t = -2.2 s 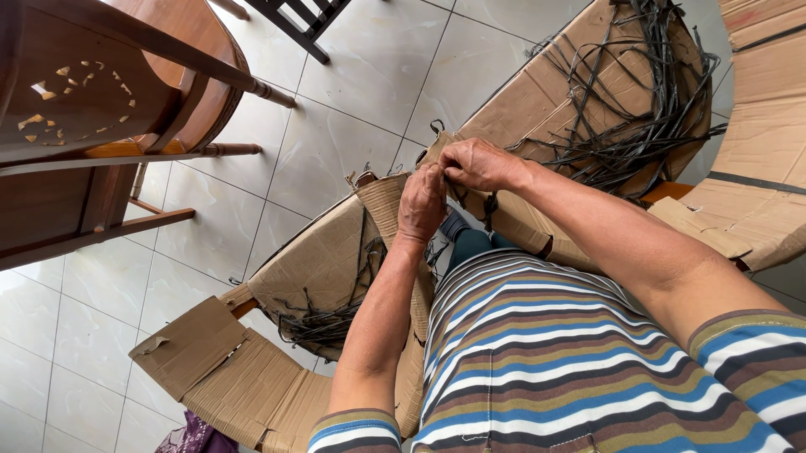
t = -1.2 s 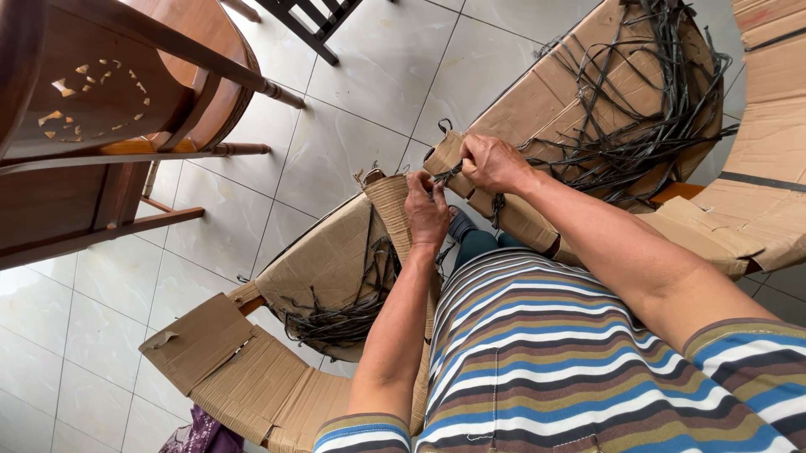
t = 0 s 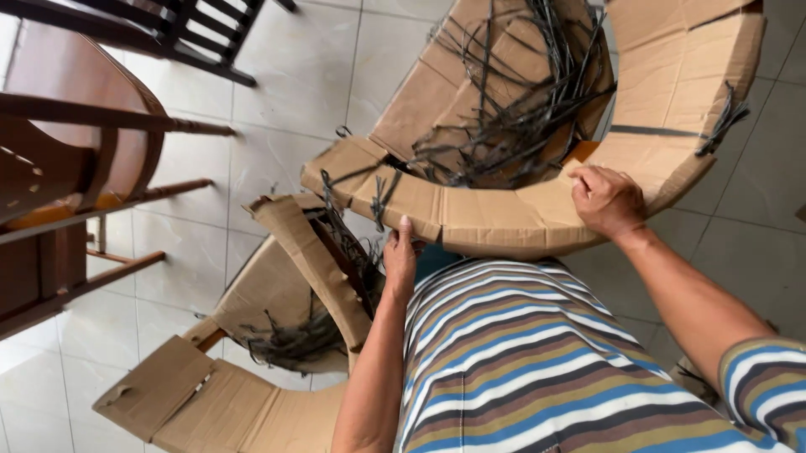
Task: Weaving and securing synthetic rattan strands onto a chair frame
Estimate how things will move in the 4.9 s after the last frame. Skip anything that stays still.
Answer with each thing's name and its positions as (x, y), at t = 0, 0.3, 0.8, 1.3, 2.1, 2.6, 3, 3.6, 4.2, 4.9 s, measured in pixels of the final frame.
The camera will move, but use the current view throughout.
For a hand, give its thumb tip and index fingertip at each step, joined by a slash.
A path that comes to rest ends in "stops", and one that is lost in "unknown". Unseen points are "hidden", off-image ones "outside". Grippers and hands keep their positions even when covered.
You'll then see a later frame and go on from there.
cardboard-wrapped chair with tied backrest: (519, 111) (515, 114) (515, 130) (519, 134) (520, 106) (518, 103) (517, 100) (504, 102) stops
black synthetic strand: hidden hidden hidden hidden hidden hidden (510, 132) (562, 99) (513, 188) (506, 179)
left hand: (408, 216)/(407, 224) (438, 230)/(420, 237) (460, 248)/(469, 268) (483, 224)/(464, 235) (465, 219)/(456, 235) (464, 220)/(450, 236) (462, 221)/(451, 239) (471, 231)/(440, 255) (494, 171)/(497, 165) (429, 207)/(449, 197)
right hand: (577, 183)/(571, 173) (576, 181)/(569, 175) (578, 182)/(570, 176) (573, 185)/(565, 183) (553, 155)/(550, 156) (540, 150)/(534, 143) (540, 136)/(525, 134) (591, 83)/(576, 57) (574, 188)/(562, 186) (593, 145)/(579, 142)

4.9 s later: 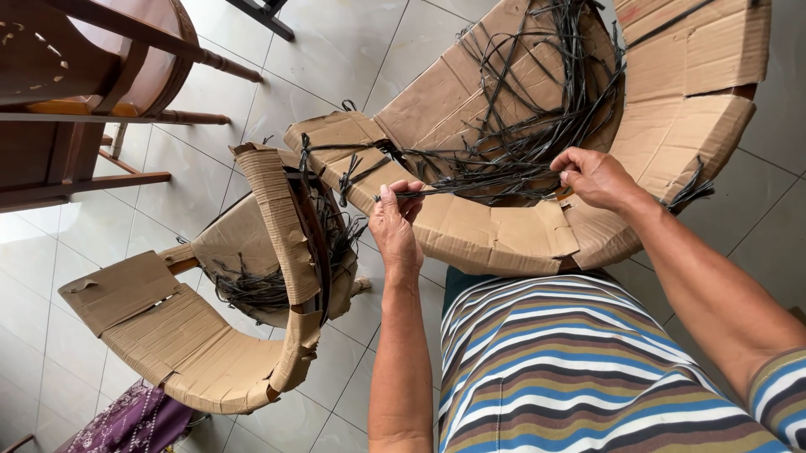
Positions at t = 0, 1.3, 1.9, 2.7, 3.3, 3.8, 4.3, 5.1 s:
black synthetic strand: (469, 185) (444, 167) (435, 177) (373, 238) (386, 225) (381, 230) (380, 237) (394, 223)
left hand: (382, 187)/(405, 184) (403, 226)/(414, 227) (433, 213)/(433, 214) (353, 264)/(363, 274) (389, 235)/(391, 231) (387, 235)/(389, 231) (383, 234)/(383, 231) (392, 227)/(394, 226)
right hand: (565, 178)/(554, 172) (453, 168)/(451, 167) (431, 177)/(430, 186) (425, 182)/(433, 192) (386, 240)/(394, 242) (383, 203)/(387, 210) (380, 220)/(384, 228) (409, 200)/(403, 208)

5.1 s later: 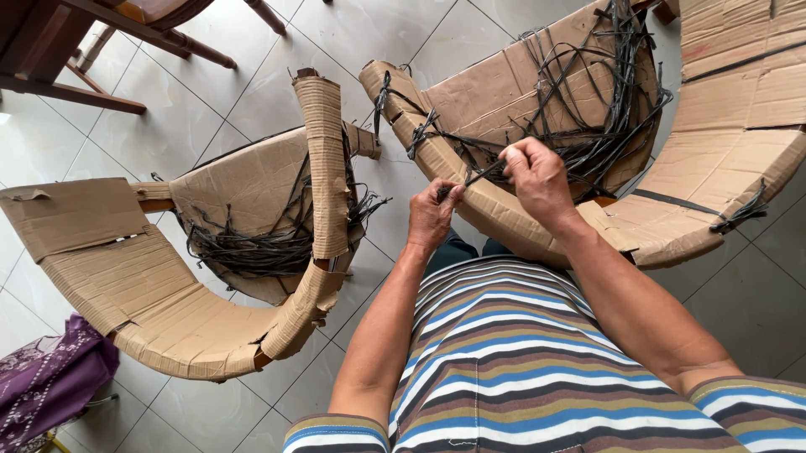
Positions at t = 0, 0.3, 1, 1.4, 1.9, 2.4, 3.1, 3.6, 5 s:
black synthetic strand: (474, 179) (464, 183) (457, 189) (457, 192) (458, 193) (462, 194) (464, 188) (464, 188) (469, 183)
left hand: (460, 186)/(461, 187) (461, 185)/(461, 186) (450, 170)/(452, 187) (449, 166)/(449, 172) (426, 183)/(428, 176) (462, 199)/(455, 204) (444, 210)/(439, 220) (443, 212)/(441, 219) (451, 193)/(462, 192)
right hand: (513, 150)/(500, 160) (470, 193)/(456, 169) (462, 190)/(463, 181) (460, 198)/(466, 197) (461, 193)/(465, 198) (459, 193)/(461, 196) (485, 171)/(489, 176) stops

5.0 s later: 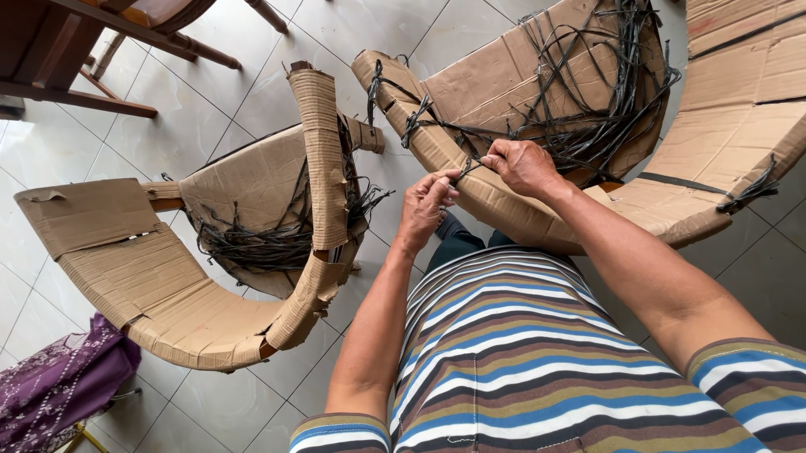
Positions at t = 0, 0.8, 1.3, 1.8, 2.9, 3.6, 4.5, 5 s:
left hand: (445, 179)/(457, 178) (475, 172)/(467, 165) (471, 179)/(471, 173) (456, 162)/(457, 164) (457, 178)/(444, 154) (451, 175)/(450, 167) (452, 178)/(448, 181) (442, 192)/(440, 192)
right hand: (485, 157)/(488, 162) (466, 169)/(471, 175) (458, 161)/(457, 171) (471, 160)/(472, 167) (461, 165)/(457, 164) (458, 174)/(458, 176) (458, 170)/(460, 169) (470, 161)/(477, 167)

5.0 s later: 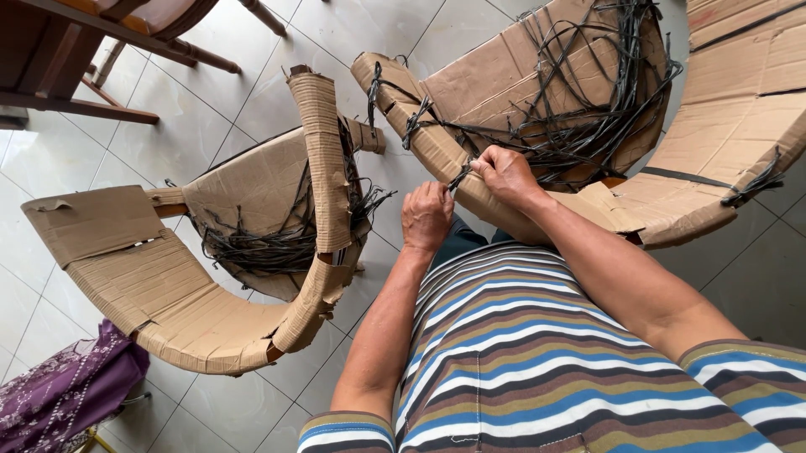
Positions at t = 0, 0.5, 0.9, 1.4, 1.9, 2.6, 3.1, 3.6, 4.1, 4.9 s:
cardboard-wrapped chair with tied backrest: (554, 91) (564, 96) (575, 95) (571, 83) (563, 82) (567, 90) (561, 97) stops
black synthetic strand: hidden hidden hidden hidden hidden (614, 66) (626, 58) (609, 123) (554, 154) (550, 152)
left hand: (444, 193)/(443, 193) (517, 177)/(507, 175) (534, 165)/(513, 176) (523, 169)/(511, 170) (518, 161)/(509, 162) (518, 164)/(511, 164) (530, 151)/(529, 146) (617, 154)/(614, 131) (541, 114)/(548, 117) (573, 136)/(566, 174)
right hand: (473, 162)/(479, 168) (500, 220)/(508, 190) (515, 231)/(525, 205) (545, 169)/(544, 169) (549, 175)/(550, 169) (638, 62)/(633, 44) (651, 69)/(642, 48) (627, 97)/(615, 86) (616, 161)/(608, 151) (578, 160)/(570, 115)

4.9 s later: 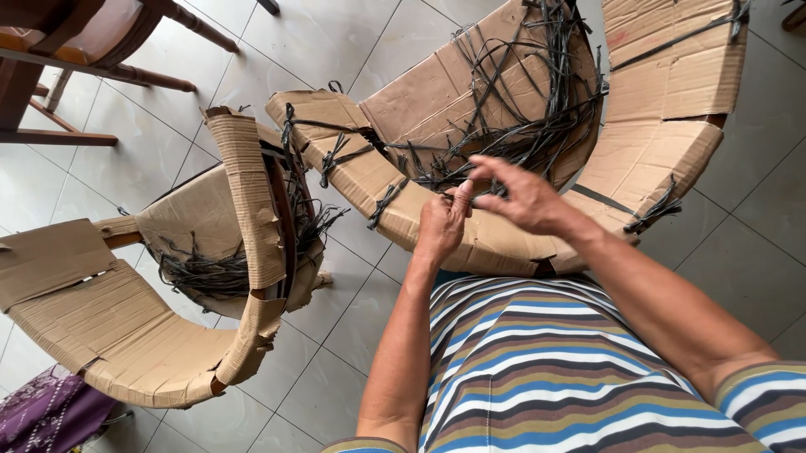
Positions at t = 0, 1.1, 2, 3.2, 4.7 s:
black synthetic strand: (453, 195) (495, 157) (468, 199) (528, 241) (472, 274)
left hand: (471, 181)/(473, 214) (416, 251)/(420, 255) (450, 251)/(455, 260) (443, 269)/(444, 281) (465, 275)/(469, 289)
right hand: (476, 204)/(468, 159) (506, 163)/(503, 161) (470, 203)/(467, 211) (453, 269)/(468, 241) (469, 280)/(475, 274)

